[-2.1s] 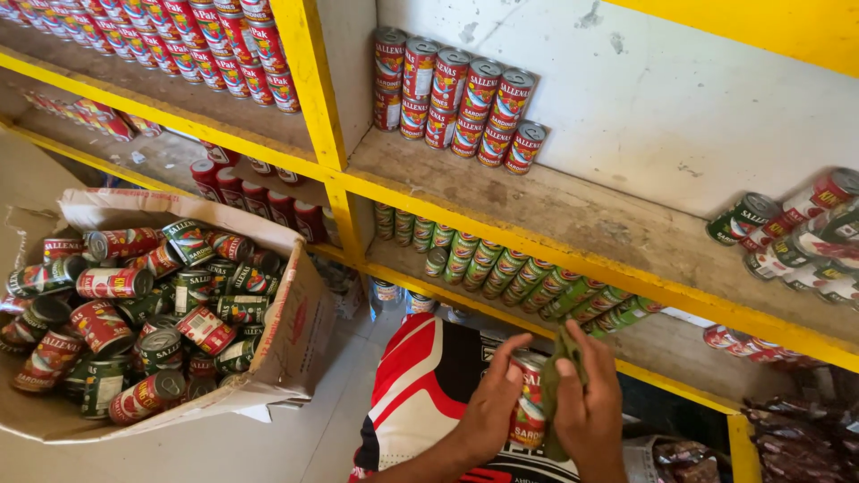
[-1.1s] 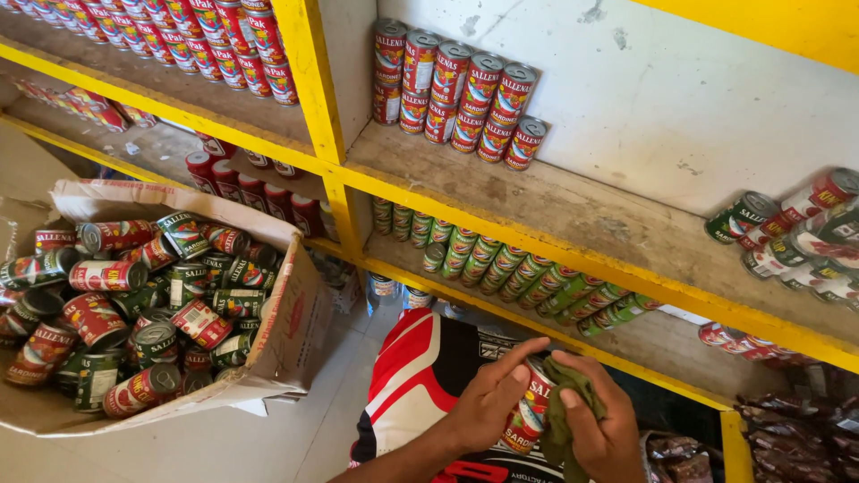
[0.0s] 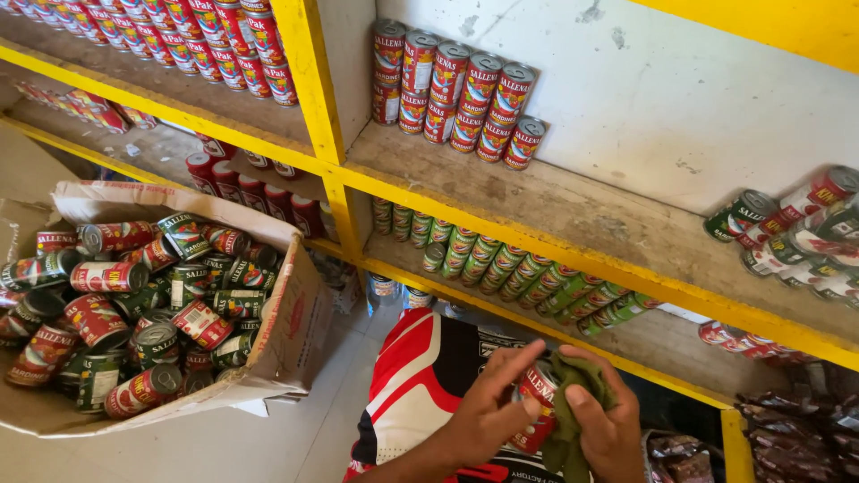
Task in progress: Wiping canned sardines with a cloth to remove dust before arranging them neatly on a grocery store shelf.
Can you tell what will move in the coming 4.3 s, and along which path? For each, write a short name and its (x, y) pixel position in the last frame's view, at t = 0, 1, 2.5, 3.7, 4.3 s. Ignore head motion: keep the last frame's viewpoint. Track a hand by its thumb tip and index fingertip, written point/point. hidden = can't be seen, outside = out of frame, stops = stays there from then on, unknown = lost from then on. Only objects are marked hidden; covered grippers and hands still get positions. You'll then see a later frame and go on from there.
red sardine can: (536, 405) (525, 387) (520, 414) (506, 355) (514, 360)
olive green cloth: (572, 409) (595, 419) (579, 445) (580, 432) (546, 393)
left hand: (536, 410)/(541, 351) (531, 432)/(535, 356) (528, 453)/(546, 385) (483, 323)/(512, 325) (497, 334)/(518, 345)
right hand: (568, 395)/(563, 355) (606, 411)/(615, 376) (571, 461)/(564, 428) (613, 433)/(614, 388) (539, 396)/(545, 373)

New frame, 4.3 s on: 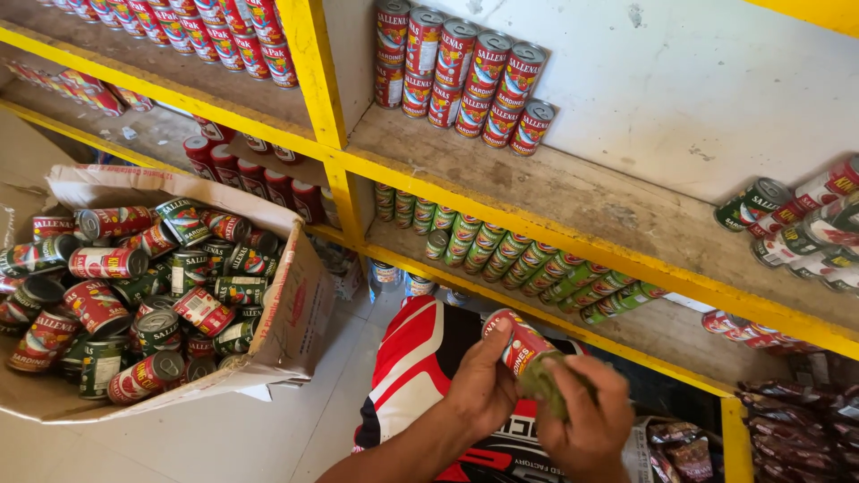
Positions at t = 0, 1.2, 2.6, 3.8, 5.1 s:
red sardine can: (519, 349) (513, 342) (505, 336) (543, 354) (548, 392)
olive green cloth: (553, 382) (595, 395) (542, 369) (589, 366) (590, 386)
left hand: (502, 322)/(523, 333) (491, 314)/(506, 316) (485, 316)/(504, 323) (541, 377)/(518, 330) (533, 371)/(554, 376)
right hand: (545, 386)/(552, 363) (623, 389)/(631, 364) (539, 370)/(554, 345) (573, 379)/(600, 330) (588, 393)/(578, 356)

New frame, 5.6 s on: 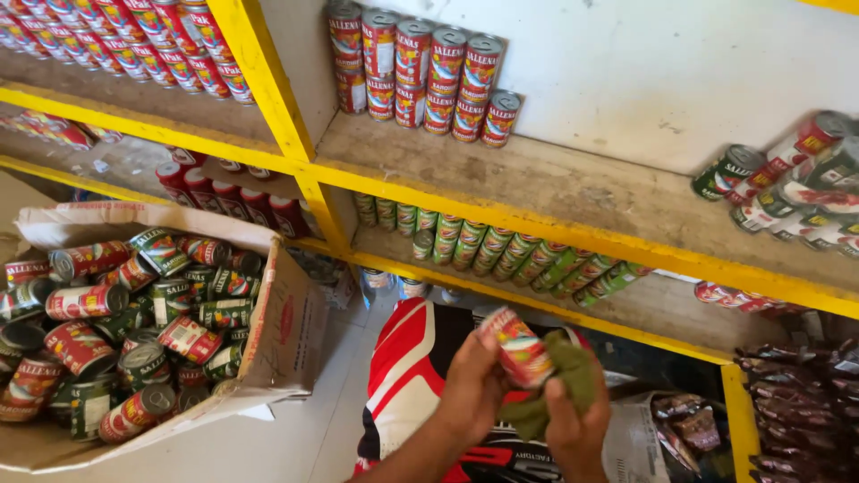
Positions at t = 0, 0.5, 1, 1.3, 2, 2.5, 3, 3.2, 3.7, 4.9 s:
red sardine can: (517, 347) (523, 350) (529, 367) (528, 369) (531, 379) (546, 385) (542, 381) (541, 387) (539, 398) (518, 350)
olive green cloth: (561, 384) (535, 382) (583, 382) (570, 385) (573, 402) (587, 398) (587, 397) (585, 396) (582, 395) (525, 424)
left hand: (491, 337)/(509, 319) (509, 339)/(524, 323) (519, 366)/(533, 334) (529, 386)/(536, 339) (536, 405)/(537, 358) (519, 371)/(544, 383) (523, 386)/(532, 361) (518, 376)/(543, 381) (522, 373)/(552, 379) (509, 352)/(505, 311)
right hand: (553, 384)/(558, 346) (537, 390)/(550, 345) (594, 376)/(590, 332) (574, 381)/(562, 343) (574, 392)/(562, 354) (593, 395)/(590, 349) (591, 392)/(587, 346) (587, 394)/(582, 349) (582, 389)/(569, 347) (528, 428)/(546, 376)

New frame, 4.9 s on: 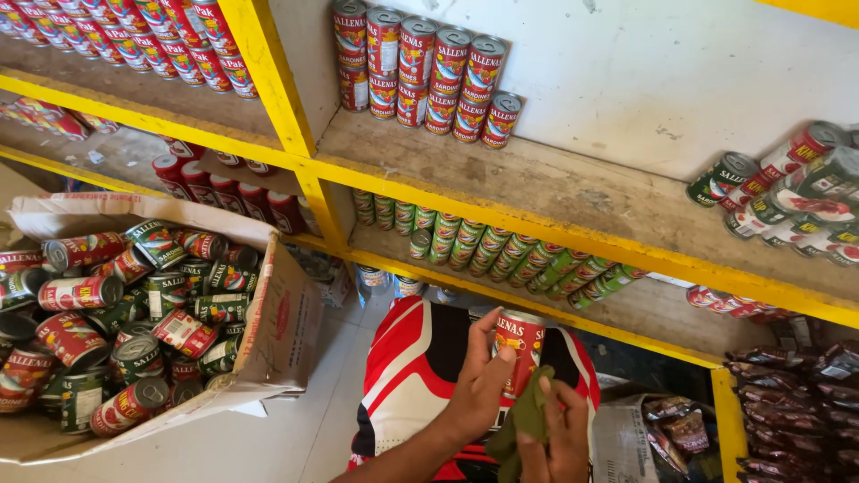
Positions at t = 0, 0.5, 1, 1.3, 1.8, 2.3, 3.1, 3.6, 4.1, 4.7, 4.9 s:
red sardine can: (517, 353) (533, 386) (520, 375) (515, 402) (524, 402) (534, 390) (498, 344) (521, 374) (503, 357) (518, 400) (527, 404)
olive green cloth: (522, 427) (588, 366) (590, 389) (563, 402) (562, 400) (579, 392) (554, 392) (585, 348) (618, 389) (558, 397) (566, 396)
left hand: (508, 354)/(504, 313) (517, 373)/(530, 346) (497, 347)/(550, 370) (505, 364)/(544, 402) (523, 401)/(517, 386) (524, 418)/(524, 378) (495, 365)/(501, 312) (501, 359)/(521, 332) (479, 343)/(517, 329) (519, 401)/(522, 380) (525, 415)/(526, 377)
right hand: (525, 430)/(544, 379) (612, 351)/(611, 324) (612, 387)/(623, 346) (561, 416)/(544, 349) (560, 407)/(543, 361) (577, 397)/(571, 351) (561, 374)/(559, 360) (590, 348)/(606, 312) (645, 390)/(670, 362) (546, 407)/(543, 358) (562, 411)/(549, 363)

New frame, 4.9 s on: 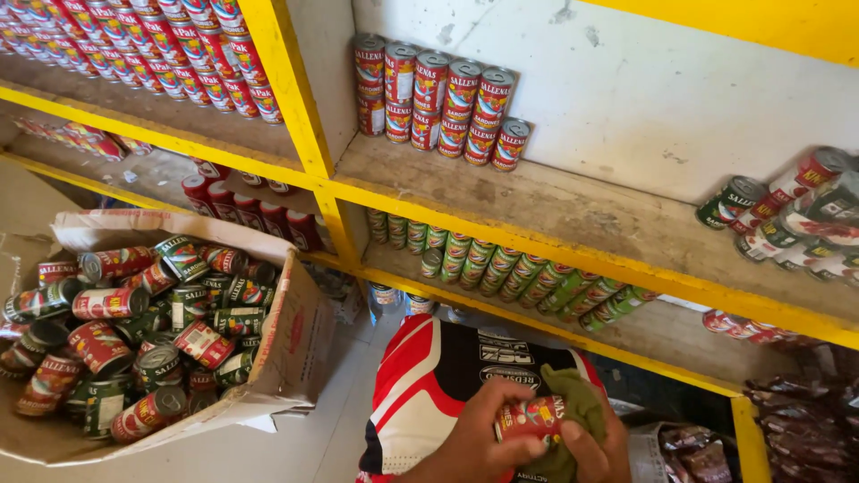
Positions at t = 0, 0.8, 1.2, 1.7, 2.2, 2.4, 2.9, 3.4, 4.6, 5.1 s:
red sardine can: (532, 423) (535, 429) (531, 375) (537, 388) (530, 378) (527, 381) (515, 436) (520, 437) (558, 422) (501, 347)
olive green cloth: (572, 416) (578, 401) (552, 414) (583, 387) (562, 404) (556, 398) (558, 411) (564, 408) (597, 390) (556, 406)
left hand: (530, 433)/(531, 396) (522, 402)/(552, 399) (509, 364)/(524, 340) (520, 382)/(529, 351) (523, 387)/(523, 345) (529, 395)/(526, 352) (520, 418)/(528, 412) (524, 419)/(528, 419) (533, 414)/(553, 418) (484, 334)/(499, 328)
right hand: (567, 431)/(555, 382) (567, 416)/(572, 367) (542, 444)/(572, 393) (586, 396)/(591, 362) (556, 420)/(575, 377) (546, 420)/(565, 377) (549, 446)/(553, 380) (563, 438)/(557, 385) (598, 417)/(575, 376) (578, 384)/(561, 360)

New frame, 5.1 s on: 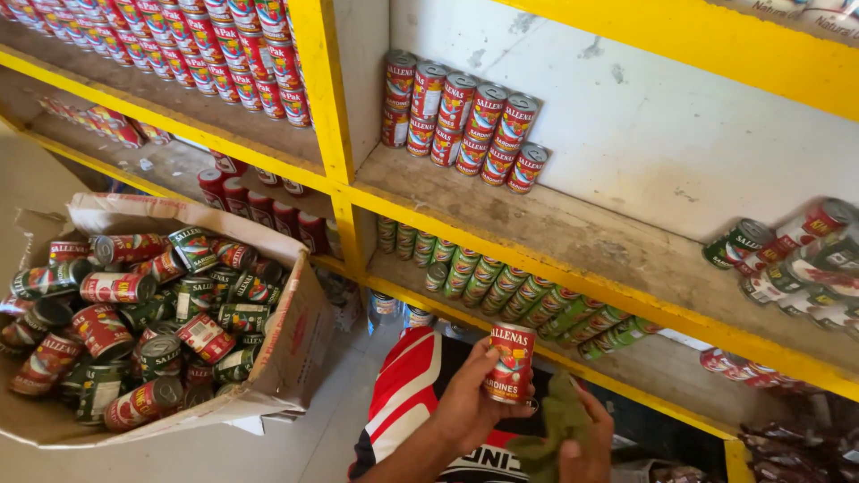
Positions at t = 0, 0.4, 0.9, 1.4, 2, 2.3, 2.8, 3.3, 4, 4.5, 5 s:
red sardine can: (509, 364) (534, 413) (506, 365) (503, 374) (514, 371) (506, 370) (506, 370) (516, 375) (535, 384) (533, 402) (529, 388)
olive green cloth: (556, 428) (599, 374) (557, 445) (535, 424) (527, 450) (540, 425) (542, 427) (632, 444) (561, 424) (625, 385) (557, 449)
left hand: (494, 349)/(508, 344) (517, 396)/(537, 383) (488, 356)/(520, 361) (498, 372)/(514, 371) (497, 357)/(533, 371) (501, 368)/(513, 367) (504, 373)/(509, 366) (507, 378)/(520, 356) (525, 371)/(545, 347) (518, 369)/(550, 387) (525, 381)/(519, 354)
right hand: (580, 407)/(563, 382) (621, 374)/(608, 357) (560, 452)/(583, 424) (531, 439)/(542, 405) (528, 467)/(542, 427) (543, 441)/(547, 403) (546, 442)/(546, 403) (632, 442)/(639, 412) (557, 431)/(578, 401) (624, 383)/(645, 359) (548, 452)/(562, 415)

